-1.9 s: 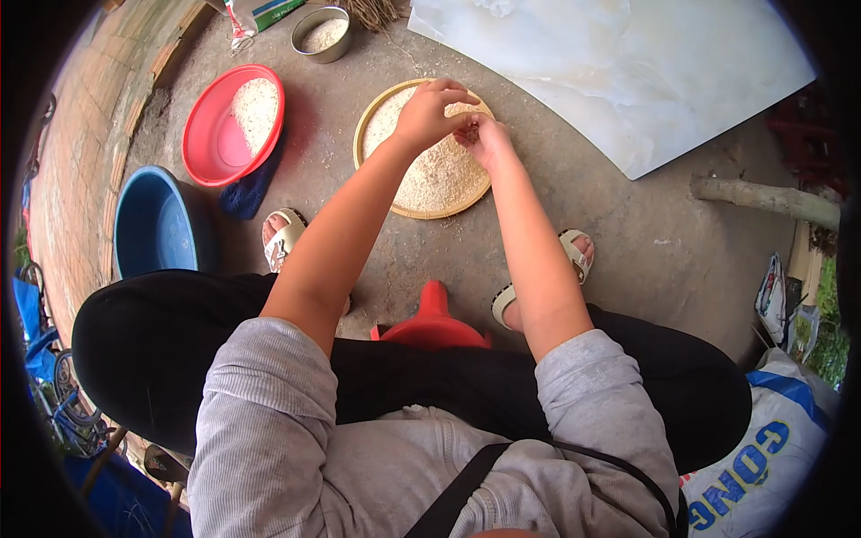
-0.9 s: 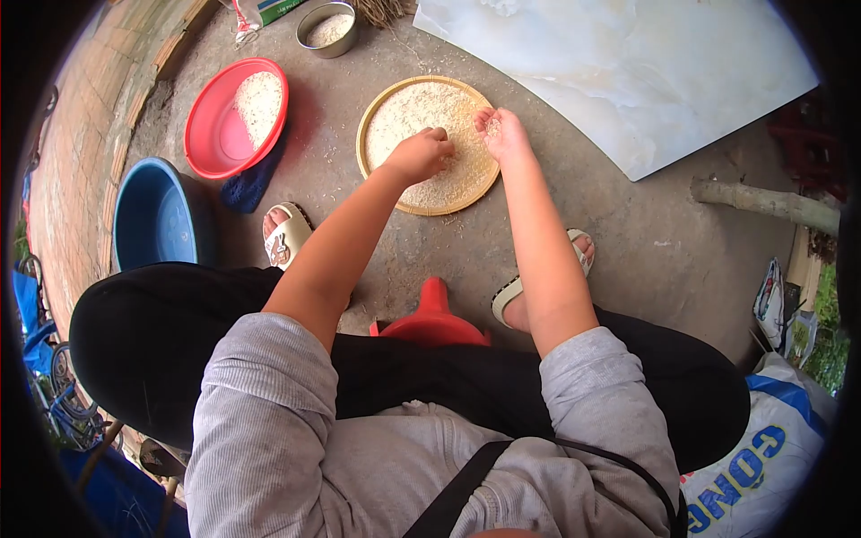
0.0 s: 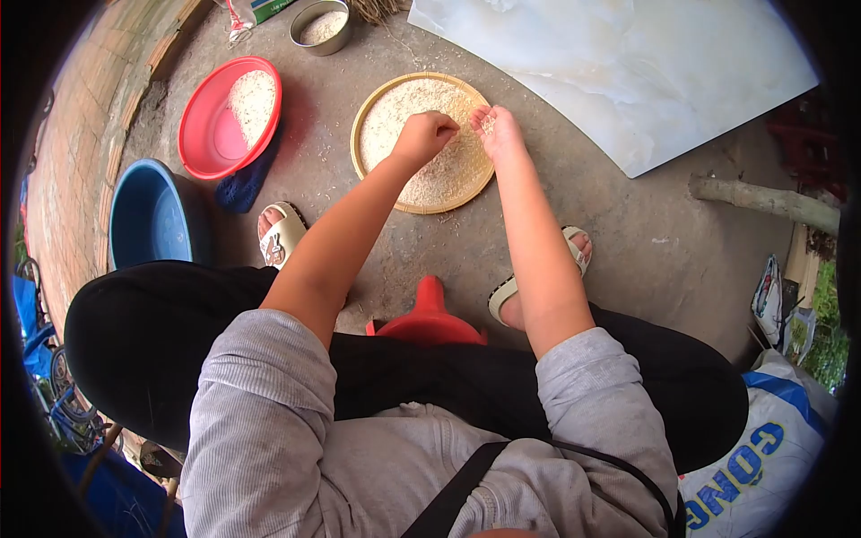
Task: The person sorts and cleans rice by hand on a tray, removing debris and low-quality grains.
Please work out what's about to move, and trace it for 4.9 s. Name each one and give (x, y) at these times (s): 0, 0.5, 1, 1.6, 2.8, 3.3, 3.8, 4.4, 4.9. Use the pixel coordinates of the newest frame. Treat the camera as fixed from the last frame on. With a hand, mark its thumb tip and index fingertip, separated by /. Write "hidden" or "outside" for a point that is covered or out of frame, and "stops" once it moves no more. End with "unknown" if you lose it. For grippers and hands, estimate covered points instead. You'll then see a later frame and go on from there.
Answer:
handful of rice grains: (487, 125) (488, 126) (474, 127) (468, 129) (486, 129) (473, 125) (479, 126) (490, 126) (474, 125)
left hand: (452, 134)/(455, 130) (456, 154)/(469, 138) (464, 106)/(463, 90) (442, 133)/(444, 123) (433, 177)/(444, 164) (455, 114)/(444, 96) (457, 124)/(459, 119) (440, 173)/(444, 166) (448, 145)/(438, 116)
right hand: (494, 106)/(481, 107) (496, 105)/(482, 107) (479, 101)/(466, 102) (473, 105)/(458, 109) (485, 113)/(474, 114) (475, 106)/(462, 109) (479, 108)/(472, 109) (494, 109)/(485, 110) (477, 107)/(463, 110)

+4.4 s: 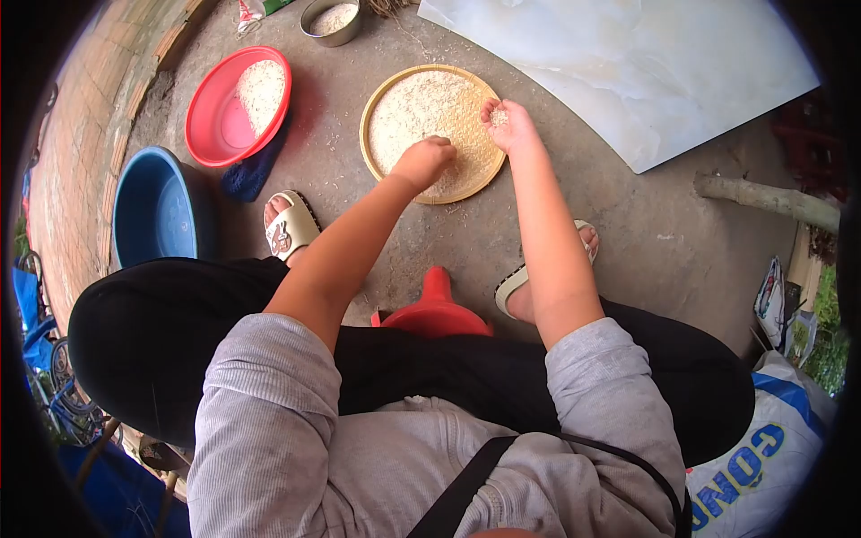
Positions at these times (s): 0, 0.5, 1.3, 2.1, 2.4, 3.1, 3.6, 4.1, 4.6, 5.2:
handful of rice grains: (499, 118) (483, 117) (491, 119) (483, 123) (471, 128) (477, 125) (487, 118) (464, 115) (427, 111) hidden
left hand: (449, 163)/(453, 156) (458, 135)/(448, 106) (439, 176)/(443, 162) (426, 183)/(439, 168) (454, 147)/(466, 132) (446, 137)/(447, 128) (437, 166)/(440, 155) (432, 88)/(435, 92) (406, 99)/(421, 95) (420, 99)/(427, 98)
right hand: (503, 102)/(494, 103) (486, 99)/(473, 102) (493, 101)/(481, 102) (483, 105)/(471, 107) (475, 109)/(464, 111) (471, 109)/(464, 110) (485, 102)/(474, 103) (463, 97)/(449, 99) (415, 77)/(405, 88) (418, 73)/(410, 81)

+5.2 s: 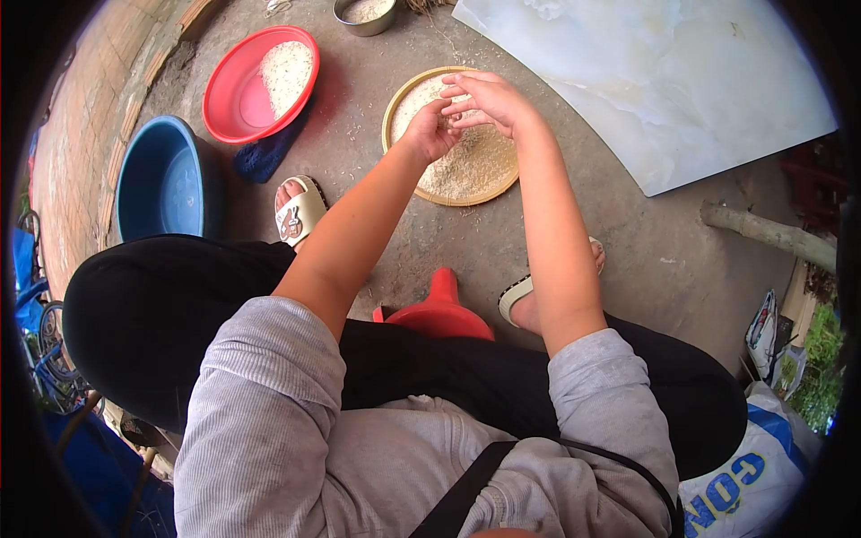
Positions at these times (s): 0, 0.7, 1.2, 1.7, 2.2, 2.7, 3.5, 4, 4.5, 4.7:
left hand: (449, 100)/(456, 100) (276, 34)/(291, 48) (436, 81)/(443, 73) (466, 175)/(473, 172) (480, 114)/(482, 94) (473, 186)/(485, 181) (446, 113)/(446, 108) (416, 128)/(428, 117) (429, 128)/(442, 109) (390, 119)/(386, 94)
right hand: (454, 74)/(443, 81) (489, 133)/(487, 133) (485, 133)/(487, 130) (484, 131)/(486, 129) (497, 103)/(484, 107) (508, 114)/(497, 113) (474, 113)/(460, 107) (481, 119)/(461, 109) (500, 128)/(484, 112) (522, 140)/(520, 116)

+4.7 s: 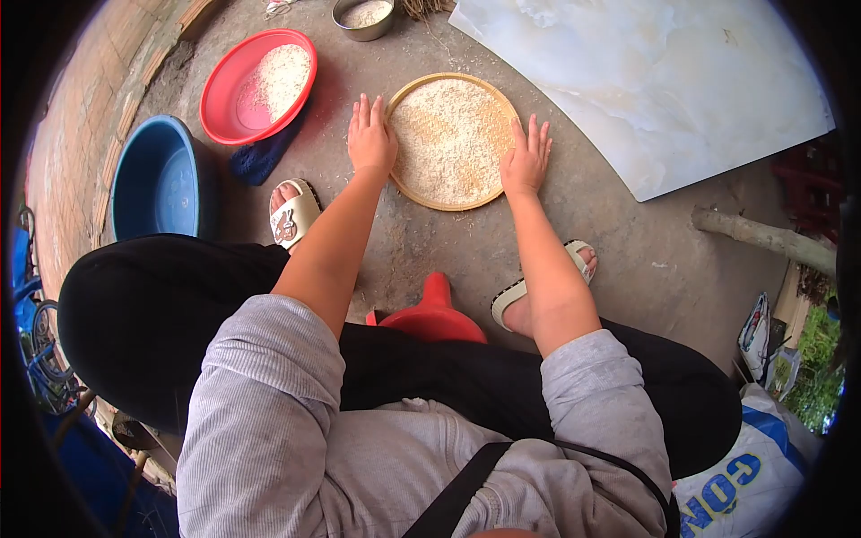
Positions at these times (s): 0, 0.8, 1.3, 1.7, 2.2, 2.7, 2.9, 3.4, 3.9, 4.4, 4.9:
round woven tray of rice: (452, 141) (444, 138) (421, 130) (482, 132) (501, 138) (463, 121) (491, 118) (479, 106) (461, 67) (463, 72) (461, 80)
left hand: (386, 124)/(382, 99) (377, 138)/(377, 102) (353, 134)/(352, 101) (416, 118)/(421, 86) (437, 121)/(443, 89) (392, 108)/(394, 80) (424, 96)/(426, 67) (412, 80)/(421, 82) (383, 59)/(388, 51) (390, 53)/(397, 47) (389, 62)/(397, 60)
right hand: (516, 146)/(514, 122) (507, 149)/(517, 116) (486, 135)/(492, 102) (541, 152)/(553, 125) (562, 155)/(569, 131) (530, 134)/(537, 107) (556, 141)/(566, 119) (553, 102)/(553, 97) (552, 79)/(523, 78) (561, 82)/(532, 74) (549, 81)/(530, 76)

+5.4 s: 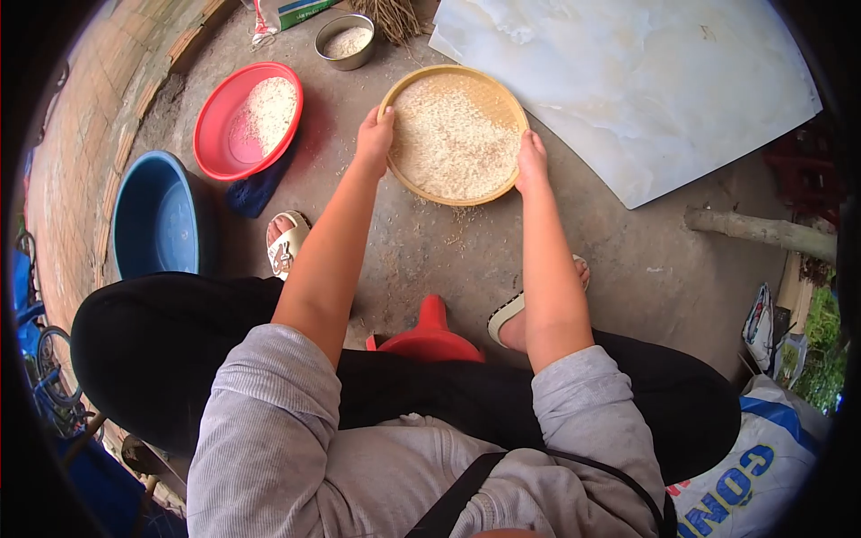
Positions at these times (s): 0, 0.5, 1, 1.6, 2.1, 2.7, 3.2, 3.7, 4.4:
round woven tray of rice: (453, 134) (408, 131) (431, 134) (477, 148) (484, 160) (432, 152) (440, 142) (471, 148) (473, 147)
left hand: (391, 108)/(396, 105) (345, 112)/(354, 111) (366, 113)/(372, 110) (417, 125)/(422, 118) (430, 137)/(432, 131) (373, 134)/(373, 133) (385, 124)/(375, 125) (416, 142)/(407, 131) (415, 138)/(409, 127)
right hand: (526, 129)/(517, 128) (478, 123)/(473, 118) (500, 129)/(493, 124) (545, 149)/(537, 149) (548, 158)/(538, 162) (486, 151)/(494, 156) (483, 148)/(499, 143) (516, 160)/(525, 150) (520, 163)/(531, 149)

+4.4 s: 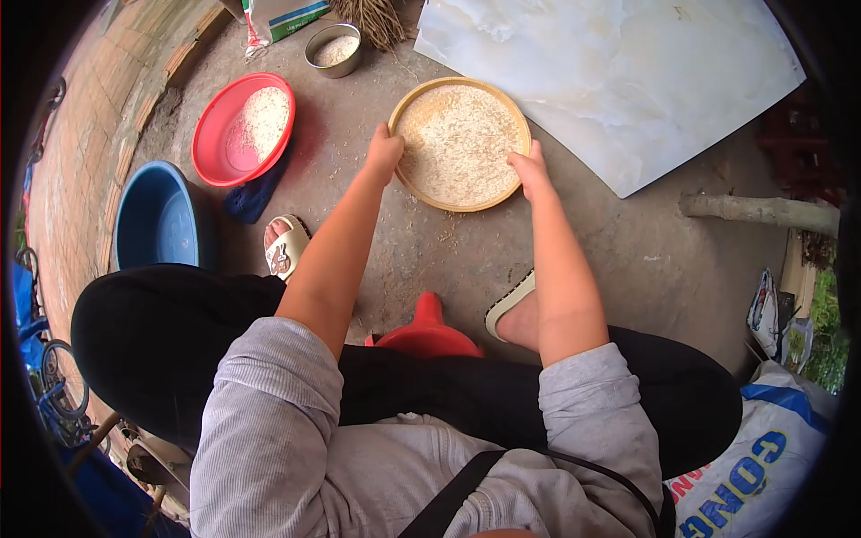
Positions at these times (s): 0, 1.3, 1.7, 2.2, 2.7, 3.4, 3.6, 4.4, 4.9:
round woven tray of rice: (460, 144) (488, 155) (403, 139) (445, 142) (470, 154) (466, 150) (408, 141) (399, 134) (434, 118)
left hand: (403, 139)/(398, 128) (456, 165)/(424, 148) (351, 125)/(342, 133) (395, 128)/(383, 131) (423, 143)/(406, 140) (425, 139)/(401, 135) (356, 129)/(347, 137) (347, 125)/(337, 131) (362, 101)/(371, 106)
right hand: (507, 157)/(517, 144) (537, 156)/(546, 152) (440, 152)/(473, 135) (490, 146)/(511, 143) (524, 153)/(534, 157) (507, 152)/(529, 156) (447, 144)/(477, 141) (443, 134)/(468, 127) (488, 110)/(495, 109)

